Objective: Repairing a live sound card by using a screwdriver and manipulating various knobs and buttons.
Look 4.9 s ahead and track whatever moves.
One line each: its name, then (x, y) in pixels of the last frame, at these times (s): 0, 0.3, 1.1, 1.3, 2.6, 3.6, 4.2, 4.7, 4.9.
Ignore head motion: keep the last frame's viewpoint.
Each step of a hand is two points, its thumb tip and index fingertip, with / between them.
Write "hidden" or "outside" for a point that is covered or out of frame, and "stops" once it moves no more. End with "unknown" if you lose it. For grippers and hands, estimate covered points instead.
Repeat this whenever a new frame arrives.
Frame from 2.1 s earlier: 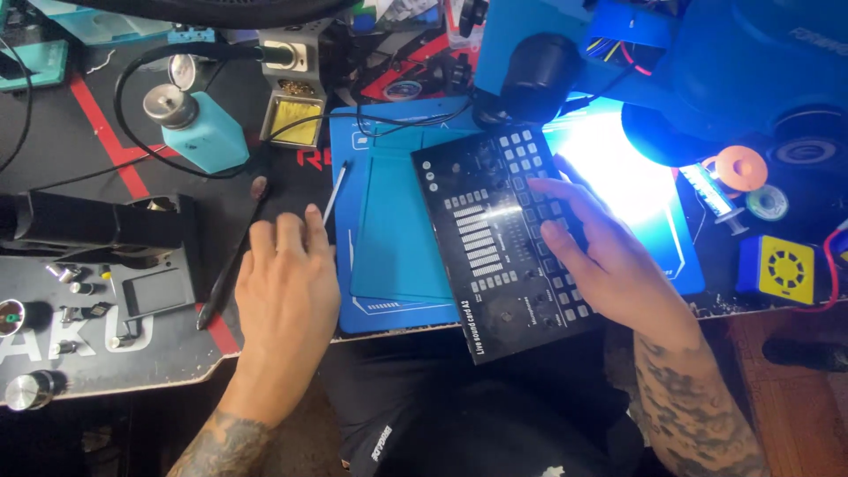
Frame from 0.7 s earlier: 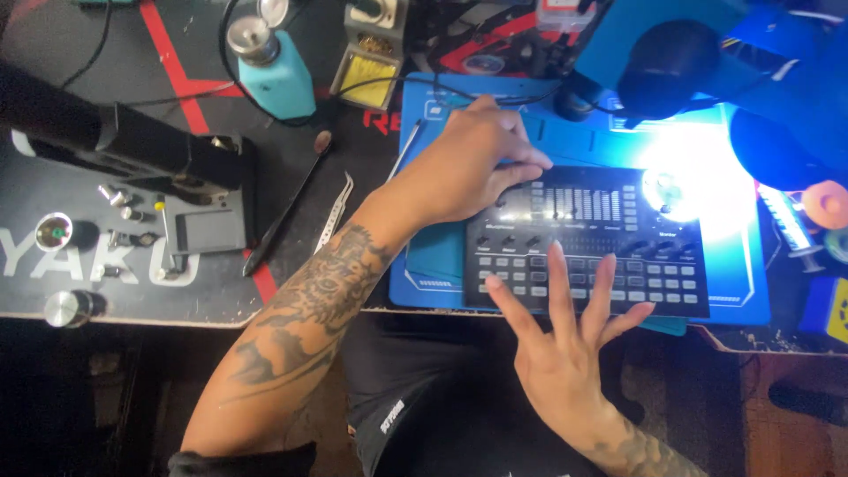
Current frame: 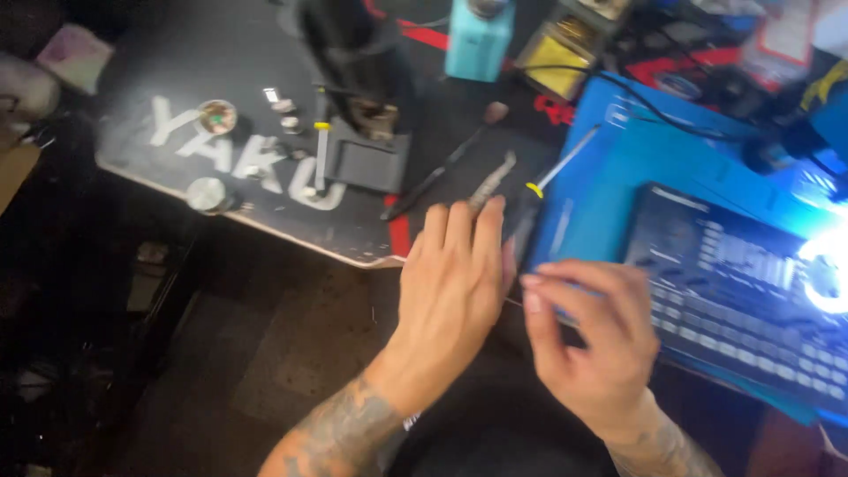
black live sound card: (735, 291) (735, 291) (735, 291) (735, 291) (735, 291) (772, 316) stops
large black and yellow screwdriver: (534, 192) (320, 242) (192, 229) (209, 226) (628, 263) (588, 199) (591, 199) (587, 205) (574, 209)
left hand: (506, 247)/(494, 199) (316, 306)/(303, 262) (216, 289)/(201, 255) (229, 285)/(218, 249) (572, 287)/(585, 237) (541, 215)/(558, 182) (547, 214)/(561, 178) (556, 218)/(555, 173) (541, 205)/(525, 184)
right hand: (527, 293)/(530, 288) (462, 284)/(473, 284) (264, 119)/(266, 118) (258, 130)/(264, 131) (803, 249)/outside (712, 270)/(737, 220) (710, 264)/(726, 221) (715, 260)/(726, 222) (717, 262)/(724, 223)

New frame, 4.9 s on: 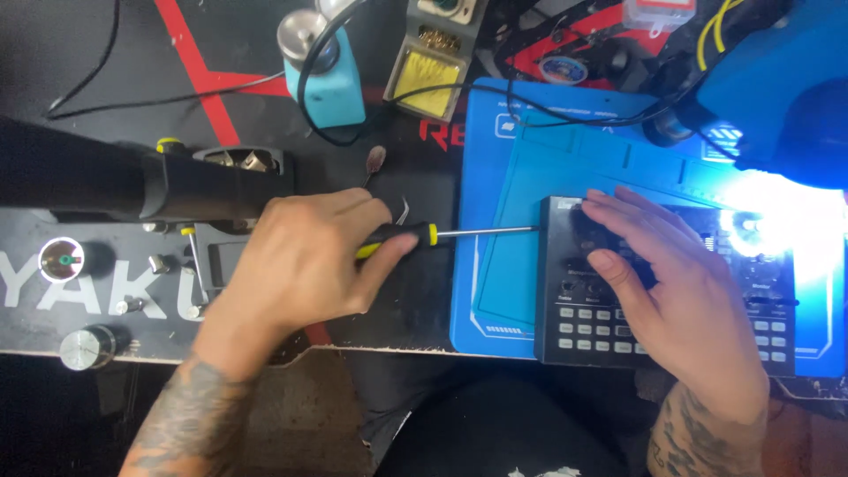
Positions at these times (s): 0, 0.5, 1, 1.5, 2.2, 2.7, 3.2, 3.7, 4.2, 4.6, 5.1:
large black and yellow screwdriver: (432, 235) (430, 233) (435, 231) (435, 227) (441, 222) (439, 216) (427, 225) (444, 227) (434, 230) (442, 224) (443, 228)
left hand: (400, 238)/(377, 220) (392, 246)/(356, 240) (394, 253)/(401, 214) (402, 235)/(378, 212) (399, 244)/(423, 193) (334, 172)/(346, 174) (347, 209)/(345, 204) (398, 239)/(384, 201) (412, 259)/(390, 171) (417, 249)/(388, 213) (415, 252)/(398, 190)

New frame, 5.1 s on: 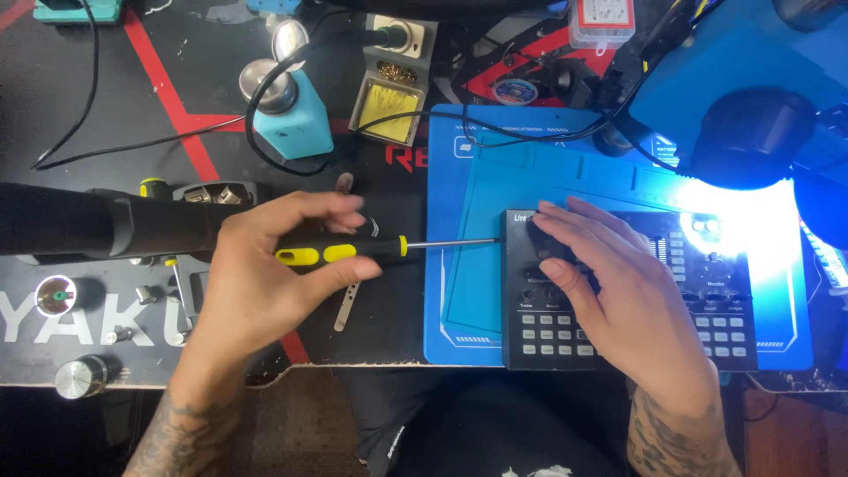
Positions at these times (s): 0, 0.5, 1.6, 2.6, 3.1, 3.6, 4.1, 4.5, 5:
black live sound card: (628, 290) (627, 291) (624, 290) (629, 287) (645, 286) stops
large black and yellow screwdriver: (401, 246) (394, 245) (399, 248) (401, 251) (351, 315) (125, 400) outside (126, 409) (317, 249)
left hand: (375, 272)/(356, 214) (364, 265)/(339, 234) (275, 218)/(328, 232) (361, 278)/(360, 240) (304, 354)/(293, 332) (117, 475)/(86, 471) outside outside (309, 328)/(292, 307)
right hand: (541, 264)/(541, 218) (538, 265)/(536, 217) (539, 260)/(537, 217) (541, 259)/(539, 214) (496, 303)/(485, 258) (239, 439)/(210, 411) outside/(91, 455) (224, 436)/(197, 410) (355, 433)/(354, 409)

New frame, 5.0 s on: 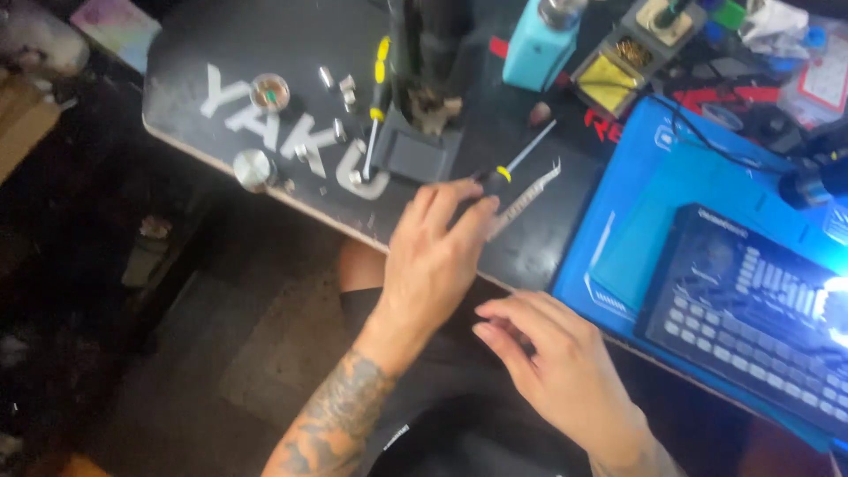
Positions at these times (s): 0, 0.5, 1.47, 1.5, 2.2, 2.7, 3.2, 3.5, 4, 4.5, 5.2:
large black and yellow screwdriver: (502, 175) (499, 202) stops
left hand: (479, 229)/(493, 201) (372, 294)/(366, 284) (303, 309)/(306, 293) (300, 308)/(303, 290) (441, 426)/(431, 419) (821, 465)/outside (820, 347)/(818, 336) (812, 342)/(809, 333) (802, 354)/(789, 343) (798, 318)/(784, 312) (653, 278)/(673, 251)
right hand: (481, 333)/(487, 312) (406, 324)/(405, 314) (327, 314)/(326, 312) (326, 314)/(324, 311) (453, 402)/(461, 389) outside/(837, 460) outside (847, 396)/outside (840, 400)/outside outside (776, 339)/(788, 315)

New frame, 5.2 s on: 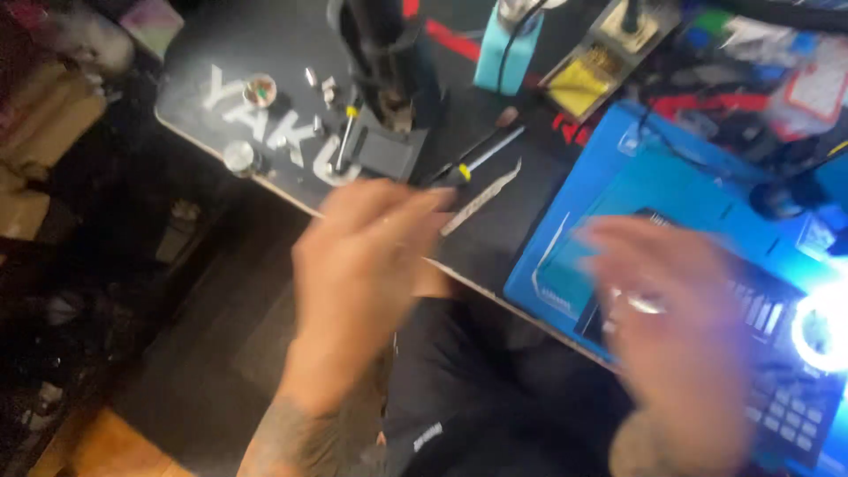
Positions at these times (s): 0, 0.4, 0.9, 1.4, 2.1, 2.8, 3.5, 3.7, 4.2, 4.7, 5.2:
large silver knob: (240, 158) (240, 158) (240, 158) (240, 158) (240, 158) (136, 168) (315, 197) (486, 203) (622, 224) (606, 226) (588, 224)
left hand: (437, 220)/(439, 191) (660, 237)/(658, 220) (658, 245)/(662, 236) (659, 250)/(666, 241) (647, 241)/(682, 204) (199, 174)/(178, 155) (341, 230)/(346, 175) (468, 231)/(487, 178) (601, 240)/(622, 201) (601, 248)/(613, 220) (572, 231)/(592, 180)
right hand: (589, 265)/(590, 238) (735, 268)/(743, 243) (724, 301)/(730, 274) (723, 305)/(727, 276) (702, 296)/(712, 261) (276, 206)/(264, 186) (443, 250)/(441, 206) (613, 272)/(626, 236) (728, 298)/(737, 267) (711, 295)/(723, 261) (626, 280)/(635, 247)

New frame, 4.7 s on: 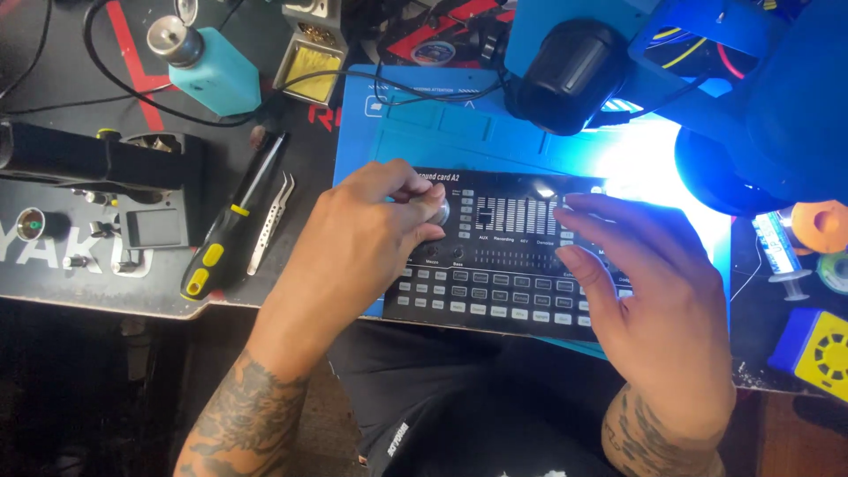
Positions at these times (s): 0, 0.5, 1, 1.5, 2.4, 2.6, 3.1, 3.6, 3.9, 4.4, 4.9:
large silver knob: (30, 224) (30, 224) (30, 224) (3, 243) (639, 225) (648, 219) (630, 217) (629, 218) (629, 216) (632, 220) hidden
left hand: (443, 233)/(444, 200) (377, 235)/(371, 177) outside outside (636, 253)/(655, 177) (641, 249)/(655, 189) (628, 238)/(634, 198) (624, 238)/(603, 211) (625, 234)/(626, 208) (490, 273)/(508, 232) (50, 318)/(31, 308)
right hand: (561, 252)/(563, 211) (457, 267)/(452, 230) (49, 355)/(18, 328) (14, 310)/outside (634, 255)/(659, 186) (679, 254)/(718, 174) (669, 247)/(650, 207) (667, 248)/(648, 209) (653, 258)/(632, 215) (520, 307)/(510, 268) (106, 340)/(76, 313)

